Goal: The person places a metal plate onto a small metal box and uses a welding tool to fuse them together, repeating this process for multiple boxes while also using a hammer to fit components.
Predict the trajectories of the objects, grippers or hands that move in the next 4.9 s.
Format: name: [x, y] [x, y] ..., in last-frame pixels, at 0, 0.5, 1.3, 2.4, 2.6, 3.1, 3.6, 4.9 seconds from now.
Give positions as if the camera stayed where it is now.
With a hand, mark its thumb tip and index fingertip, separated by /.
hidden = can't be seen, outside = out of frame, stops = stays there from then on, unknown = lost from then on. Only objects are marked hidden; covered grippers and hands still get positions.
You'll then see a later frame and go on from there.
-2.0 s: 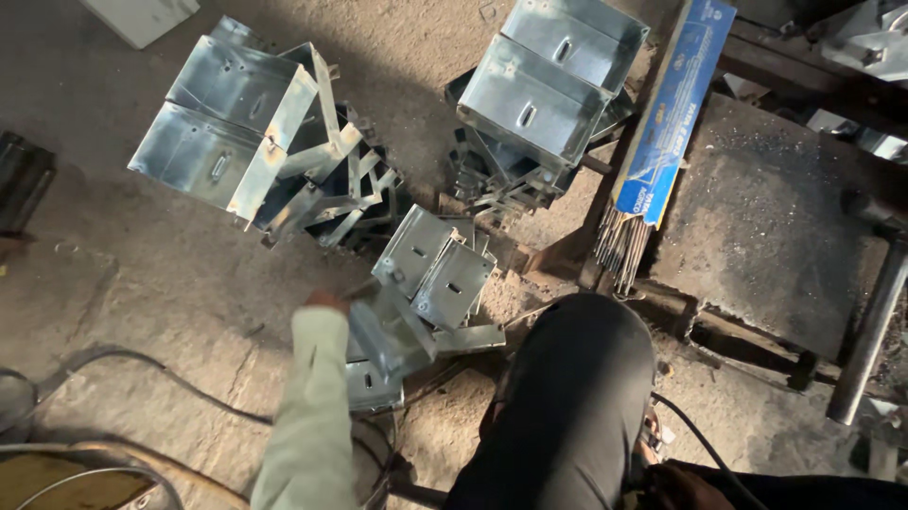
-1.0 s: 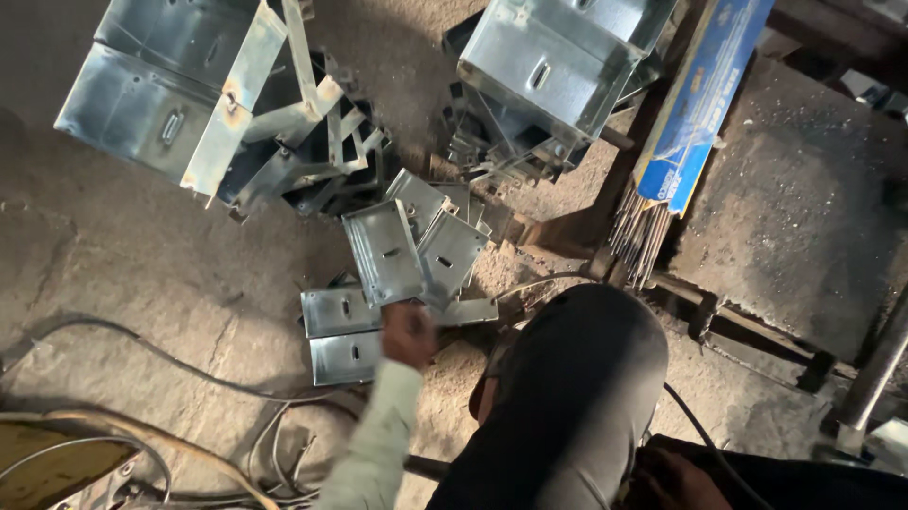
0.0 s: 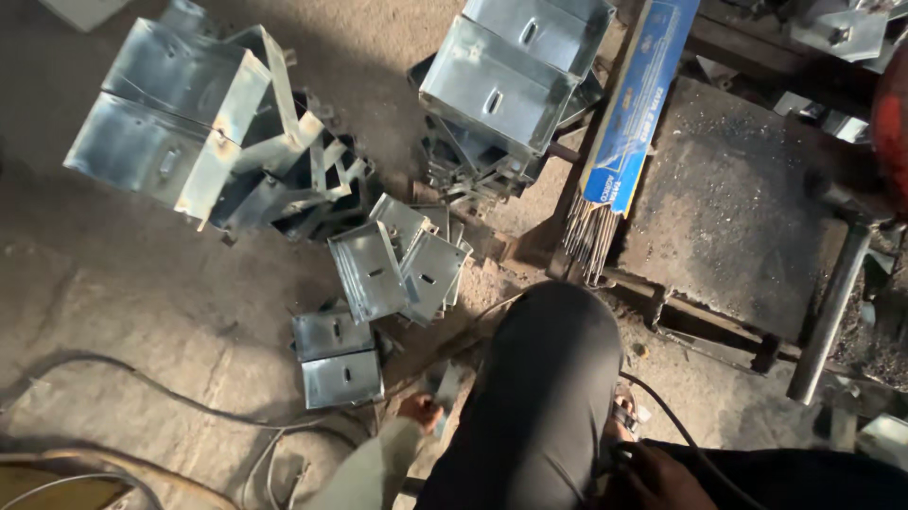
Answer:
small slotted metal box: [448, 392] [433, 298] [425, 257] [425, 248] [425, 248] [425, 248] [425, 248] hidden
small slotted metal box: [333, 334] [333, 334] [333, 334] [333, 334] [320, 338] [303, 365] [396, 273] [417, 251]
small slotted metal box: [342, 380] [342, 380] [342, 380] [350, 372] [329, 386] [306, 416] [359, 322] [377, 301]
small slotted metal box: hidden hidden hidden hidden hidden [347, 376] [347, 376] [359, 345]
left hand: [449, 402]/[441, 395] [457, 331]/[445, 315] [476, 276]/[444, 256] [331, 338]/[320, 358] [340, 324]/[347, 349] [324, 379]/[302, 391] [401, 304]/[372, 290] [385, 357]/[339, 319]
right hand: [625, 470]/[618, 443] [612, 469]/[608, 436] [616, 466]/[610, 441] [631, 447]/[626, 426] [637, 451]/[630, 427] [628, 452]/[621, 431] [597, 469]/[584, 435] [651, 448]/[641, 421]

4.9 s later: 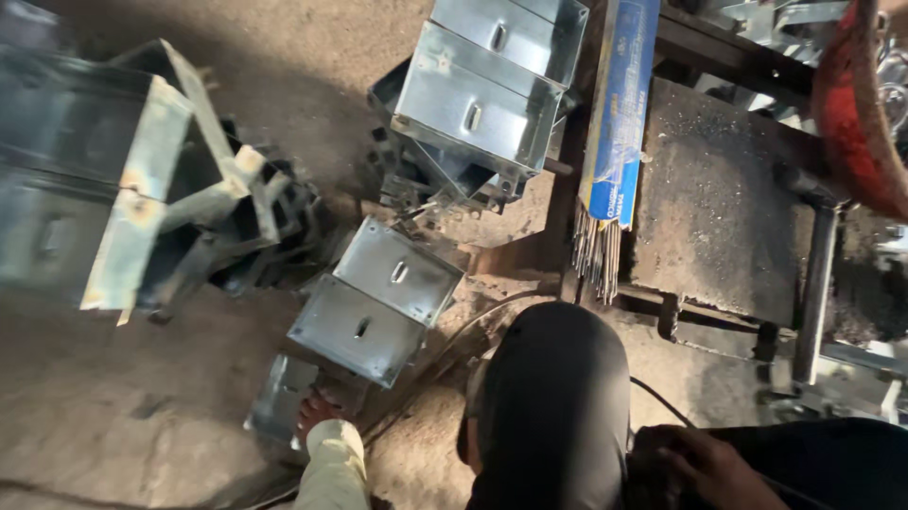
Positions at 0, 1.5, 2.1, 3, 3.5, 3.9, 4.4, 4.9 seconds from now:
small slotted metal box: [284, 399] [353, 327] [350, 334] [344, 345] stops
small slotted metal box: [338, 398] [450, 317] [521, 342] [798, 376] [793, 396] [780, 367] [731, 346] [726, 336]
metal ring latch with plate: hidden hidden hidden hidden outside [860, 416] [764, 380] [753, 359]
metal-handled hammer: [819, 269] [819, 269] [819, 269] [819, 269] [819, 269] [819, 269] [819, 269] [820, 298]
left hand: [368, 403]/[309, 370] [472, 307]/[379, 284] [379, 301]/[439, 204] [800, 345]/[720, 246] [808, 311]/[805, 261] outside/[895, 508] [732, 451]/[778, 420] [722, 421]/[757, 392]
right hand: [670, 461]/[654, 432] [647, 509]/[634, 478] outside/[653, 477] [861, 177]/[881, 190] outside [851, 399]/[870, 378] [767, 380]/[775, 360] [817, 347]/[844, 339]

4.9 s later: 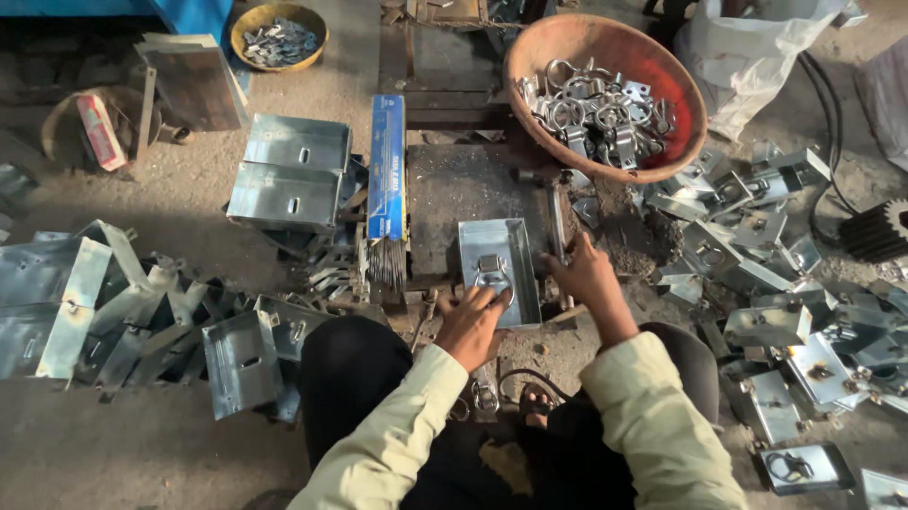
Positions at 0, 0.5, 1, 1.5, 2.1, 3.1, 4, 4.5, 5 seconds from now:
small slotted metal box: [498, 273] [496, 270] [498, 269] [494, 265] [478, 209] [477, 203] [450, 200] [465, 216] [465, 216]
metal-handled hammer: [558, 229] [572, 270] [564, 273] [555, 276] [603, 273] [515, 254] [558, 235] [568, 235] [568, 235]
left hand: [491, 323]/[506, 296] [488, 323]/[505, 299] [497, 325]/[506, 300] [497, 330]/[496, 312] [484, 155]/[470, 176] [475, 149]/[467, 177] [423, 200]/[434, 208] [466, 208]/[461, 195] [471, 197]/[470, 195]
right hand: [552, 258]/[574, 248] [566, 333]/[571, 308] [592, 390]/[583, 391] [556, 319]/[555, 313] [593, 330]/[621, 287] [526, 291]/[533, 249] [554, 230]/[551, 215] [763, 440]/[745, 451] [754, 409]/[739, 404]

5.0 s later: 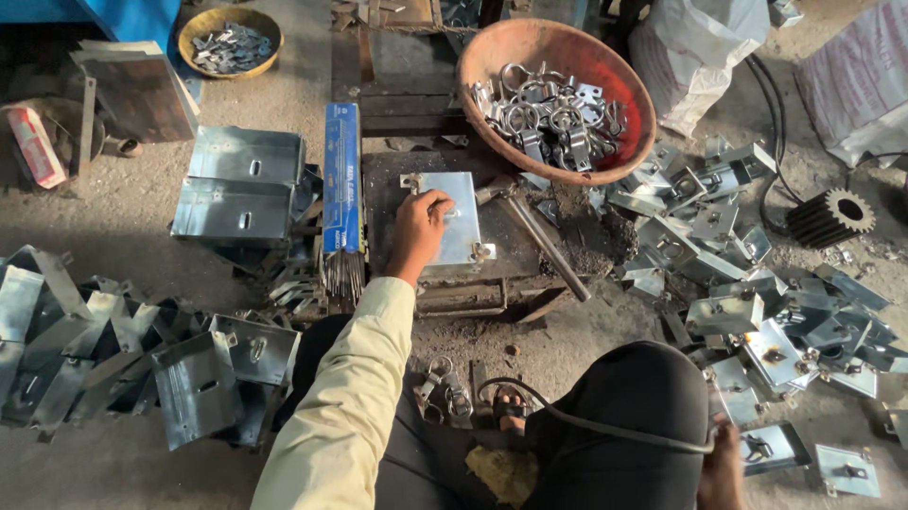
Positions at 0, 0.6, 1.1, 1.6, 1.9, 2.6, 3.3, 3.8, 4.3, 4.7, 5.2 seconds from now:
red and black welding electrode holder: hidden [686, 275] [674, 279] [583, 310] [553, 300] [542, 294] [544, 292] [546, 296] [545, 293] [553, 296] [543, 294]
right hand: [736, 407]/[722, 402] [640, 303]/[708, 283] [629, 306]/[686, 285] [544, 347]/[597, 315] [517, 340]/[567, 304] [510, 332]/[556, 296] stops

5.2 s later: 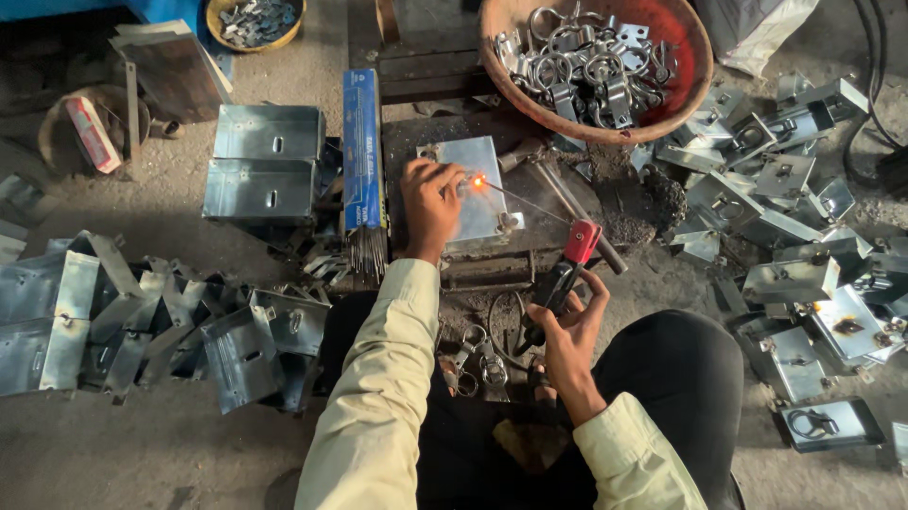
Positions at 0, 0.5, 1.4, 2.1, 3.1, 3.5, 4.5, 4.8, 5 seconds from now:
small slotted metal box: [468, 190] [472, 186] [468, 195] [479, 186] [464, 229] [475, 234] [494, 204] [487, 210] [487, 210]
metal ring latch with plate: hidden hidden hidden hidden [457, 216] [467, 232] hidden hidden hidden
red and black welding electrode holder: [566, 269] [565, 266] [751, 378] hidden hidden hidden [800, 280] [635, 249] [573, 256]
left hand: [458, 178]/[462, 171] [449, 183]/[460, 167] [460, 184]/[461, 178] [521, 233]/[447, 203] [417, 277]/[486, 272] [425, 282]/[500, 274] [448, 251]/[435, 167] [426, 240]/[404, 193] [388, 228]/[374, 207]
right hand: [536, 309]/[580, 273] [531, 310]/[577, 272] [779, 391]/[749, 374] [649, 341]/[642, 327] [484, 200]/[514, 117] [530, 304]/[575, 257] [846, 285]/[819, 251] [597, 294]/[661, 263] [547, 293]/[598, 250]

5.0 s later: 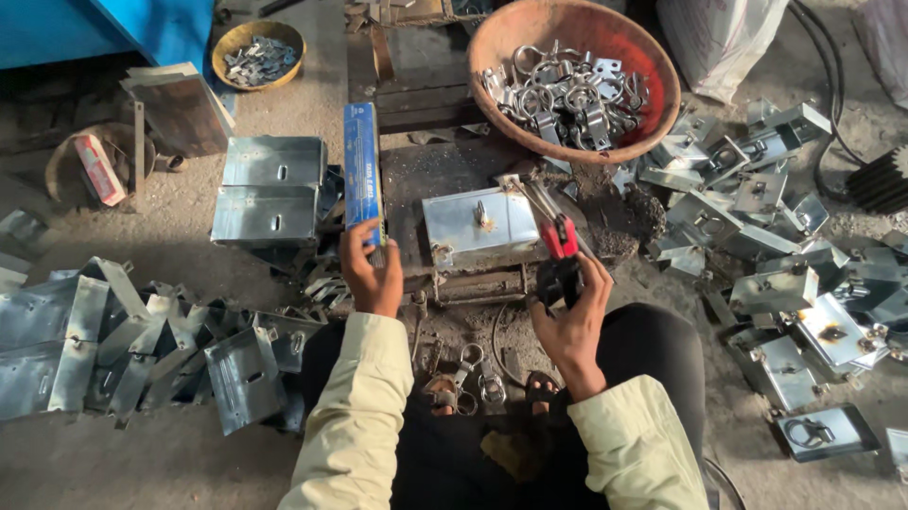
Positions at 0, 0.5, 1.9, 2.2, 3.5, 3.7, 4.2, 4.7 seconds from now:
red and black welding electrode holder: [562, 262] [583, 293] [580, 279] [584, 276] [453, 314] [449, 311] [442, 305] [446, 301]
left hand: [390, 242]/[378, 223] [366, 237]/[362, 231] [372, 237]/[369, 230] [371, 236]/[369, 230] [328, 246]/[333, 239] [332, 245]/[336, 240] [327, 244]/[328, 234] [323, 241]/[326, 233]
right hand: [540, 298]/[584, 254] [546, 331]/[601, 289] [555, 320]/[597, 272] [557, 318]/[598, 268] [467, 371]/[442, 320] [465, 365]/[437, 316] [453, 358]/[431, 308] [450, 358]/[436, 307]

